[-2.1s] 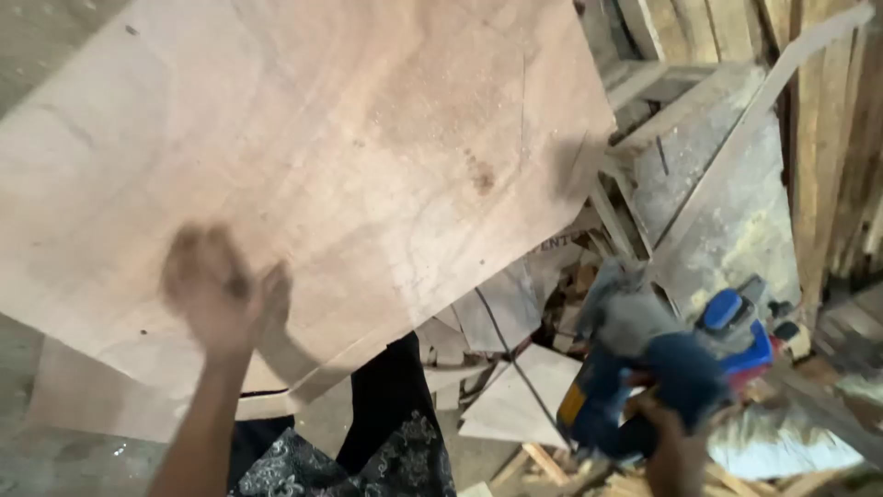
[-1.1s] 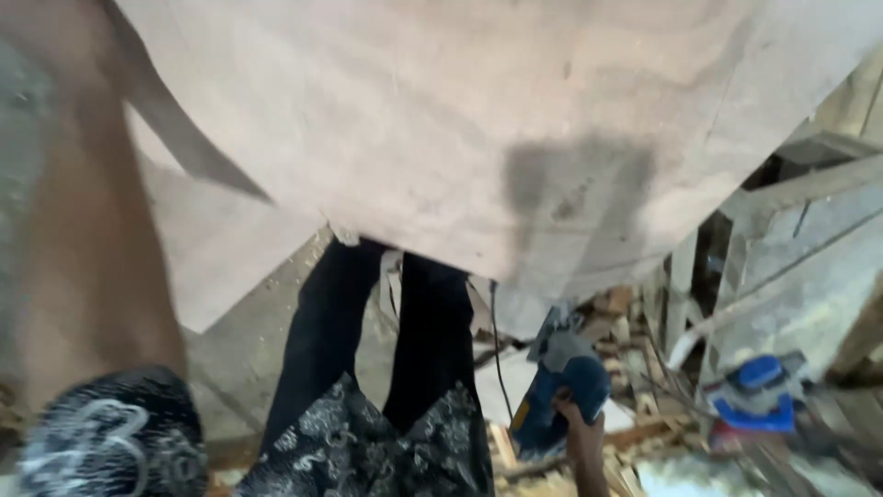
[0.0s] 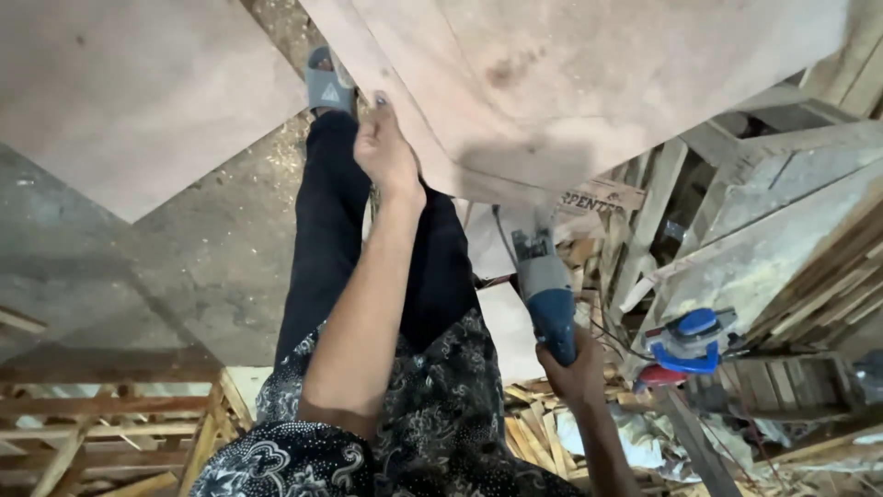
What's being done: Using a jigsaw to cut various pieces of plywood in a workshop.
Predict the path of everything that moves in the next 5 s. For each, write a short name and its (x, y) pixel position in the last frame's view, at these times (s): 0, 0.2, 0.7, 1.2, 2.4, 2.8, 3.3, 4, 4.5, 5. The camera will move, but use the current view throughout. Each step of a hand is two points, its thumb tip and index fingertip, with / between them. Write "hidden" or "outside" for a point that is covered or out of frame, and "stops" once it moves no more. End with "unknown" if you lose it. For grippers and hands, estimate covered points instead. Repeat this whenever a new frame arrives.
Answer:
blue and grey jigsaw: (546, 293) (542, 284) (560, 267) (560, 263) (558, 261) (559, 271) (530, 317) (527, 351) hidden hidden
large plywood sheet: (566, 55) (582, 55) (593, 72) (602, 86) (608, 85) outside stops
long bent plywood strip: (352, 48) (374, 46) (408, 69) (424, 83) (419, 86) (401, 77) (304, 27) outside (682, 306) (708, 362)
left hand: (392, 104)/(405, 106) (439, 121)/(419, 117) (483, 143)/(477, 145) (486, 148)/(481, 146) (482, 155)/(480, 159) (461, 165)/(459, 157) (317, 168)/(343, 158) (525, 349)/(511, 331) (636, 357)/(621, 345) (561, 298)/(553, 272)
right hand: (543, 348)/(549, 337) (538, 336)/(546, 324) (551, 310)/(551, 307) (550, 306)/(553, 302) (549, 304)/(553, 302) (554, 318)/(562, 316) (520, 334)/(540, 333) (521, 357)/(502, 353) unknown

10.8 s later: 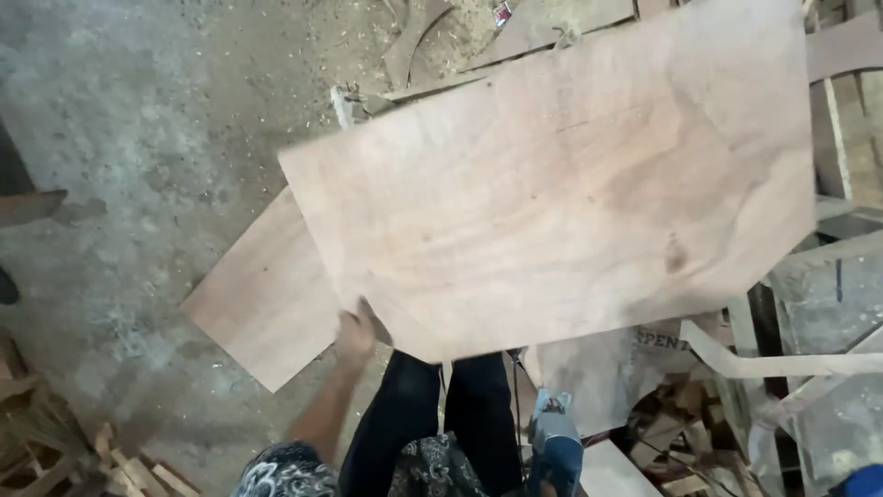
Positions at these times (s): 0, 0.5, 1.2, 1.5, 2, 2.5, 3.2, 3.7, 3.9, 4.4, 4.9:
blue and grey jigsaw: hidden hidden (417, 365) (407, 357) (400, 303) (402, 297) (410, 314) (415, 304) (414, 295) (420, 298) (424, 295)
large plywood sheet: (566, 186) (522, 147) (549, 200) (548, 214) (546, 212) (544, 196) (546, 196) (519, 174) (514, 168) (505, 155) (506, 156)
left hand: (364, 300)/(350, 311) (348, 259)/(346, 264) (353, 135)/(341, 113) (351, 151)/(337, 130) (353, 147)/(339, 128) (351, 140)/(342, 122) (337, 148)/(330, 131) (332, 132)/(328, 123) (340, 128)/(329, 122) (353, 121)/(344, 108) (351, 118)/(347, 111)

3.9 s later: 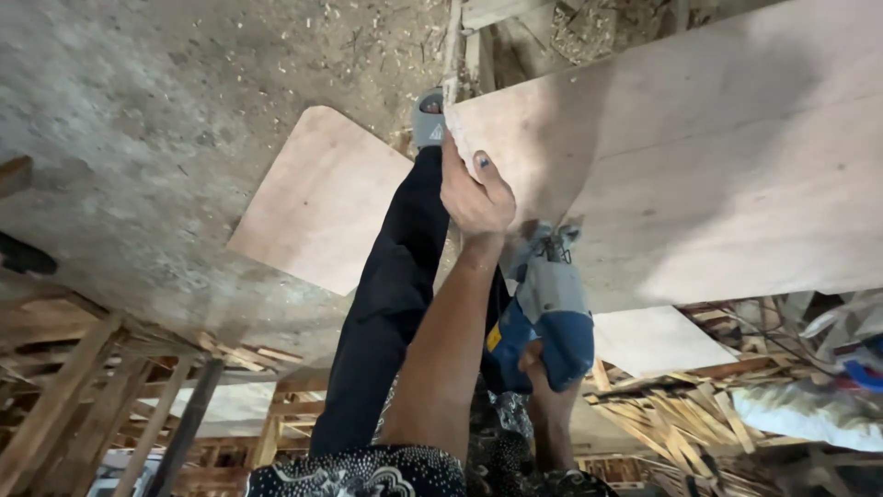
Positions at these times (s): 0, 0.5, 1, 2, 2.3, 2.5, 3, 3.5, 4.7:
blue and grey jigsaw: (549, 311) (556, 313) (561, 310) (575, 298) (577, 294) (575, 294) (583, 290) (588, 280) (597, 262)
large plywood sheet: (711, 179) (710, 172) (710, 172) (719, 173) (732, 173) (731, 178) (730, 183) (730, 187) (745, 181)
left hand: (482, 150)/(448, 125) (500, 138)/(468, 103) (498, 134)/(468, 103) (506, 137)/(470, 103) (508, 137)/(472, 102) (508, 139)/(474, 102) (511, 142)/(477, 104) (508, 155)/(479, 103) (507, 138)/(470, 99)
right hand: (529, 361)/(533, 355) (537, 362)/(543, 358) (544, 360)/(550, 349) (563, 346)/(567, 339) (566, 341)/(569, 332) (565, 338)/(568, 328) (572, 335)/(572, 331) (583, 325)/(581, 318) (605, 299)/(596, 284)

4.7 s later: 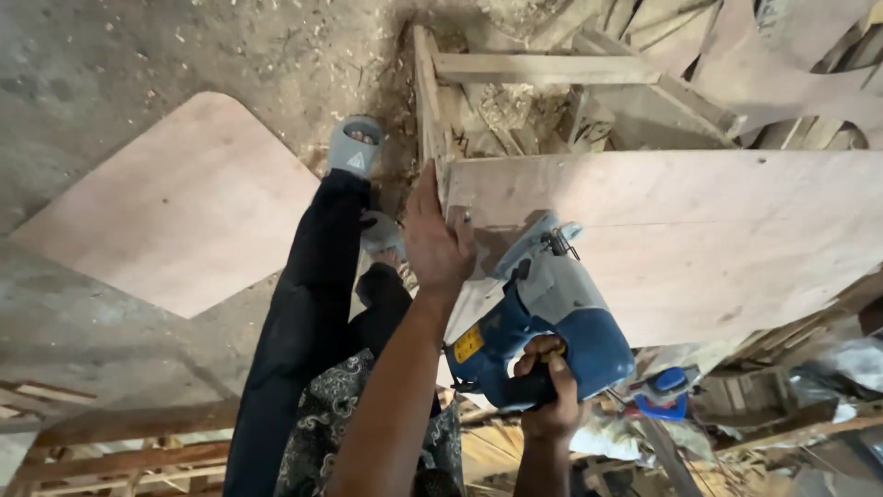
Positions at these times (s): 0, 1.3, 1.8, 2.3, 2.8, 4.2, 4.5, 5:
blue and grey jigsaw: (549, 320) (497, 342) (482, 357) (470, 335) (460, 336) (468, 320) (467, 321) (476, 314)
large plywood sheet: (676, 248) (709, 320) (674, 287) (650, 280) (644, 268) (636, 236) (640, 230) (643, 229)
left hand: (465, 201)/(427, 158) (466, 263)/(466, 229) (466, 240)/(439, 230) (449, 232)/(430, 220) (437, 214)/(418, 210) (433, 208)/(419, 206) stops
right hand: (557, 359)/(548, 342) (477, 383)/(476, 374) (460, 415)/(471, 397) (449, 393)/(456, 395) (429, 384)/(436, 384) (462, 360)/(461, 349) (464, 359)/(459, 350) (475, 353)/(466, 346)

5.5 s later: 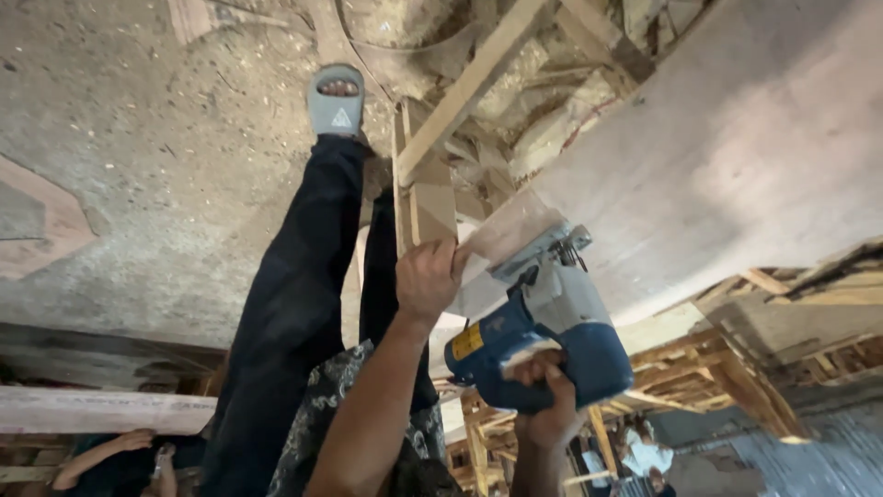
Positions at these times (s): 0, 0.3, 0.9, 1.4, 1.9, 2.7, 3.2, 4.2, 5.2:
blue and grey jigsaw: (549, 331) (550, 328) (562, 325) (571, 322) (579, 312) (603, 312) (611, 321) (593, 254) (583, 294)
large plywood sheet: (724, 168) (728, 168) (744, 163) (750, 150) (751, 142) (789, 162) (741, 181) (674, 58) (713, 81)
left hand: (470, 249)/(453, 249) (469, 251)/(453, 250) (470, 250)/(452, 255) (468, 252)/(449, 260) (466, 254)/(448, 259) (475, 260)/(455, 267) (472, 268)/(457, 269) (475, 264)/(467, 263) (487, 256)/(478, 258)
right hand: (553, 374)/(550, 360) (554, 373)/(550, 363) (573, 370)/(570, 359) (586, 363)/(581, 354) (601, 353)/(596, 343) (639, 357)/(629, 350) (628, 330)/(613, 319) (578, 312)/(576, 296) (582, 336)/(583, 334)

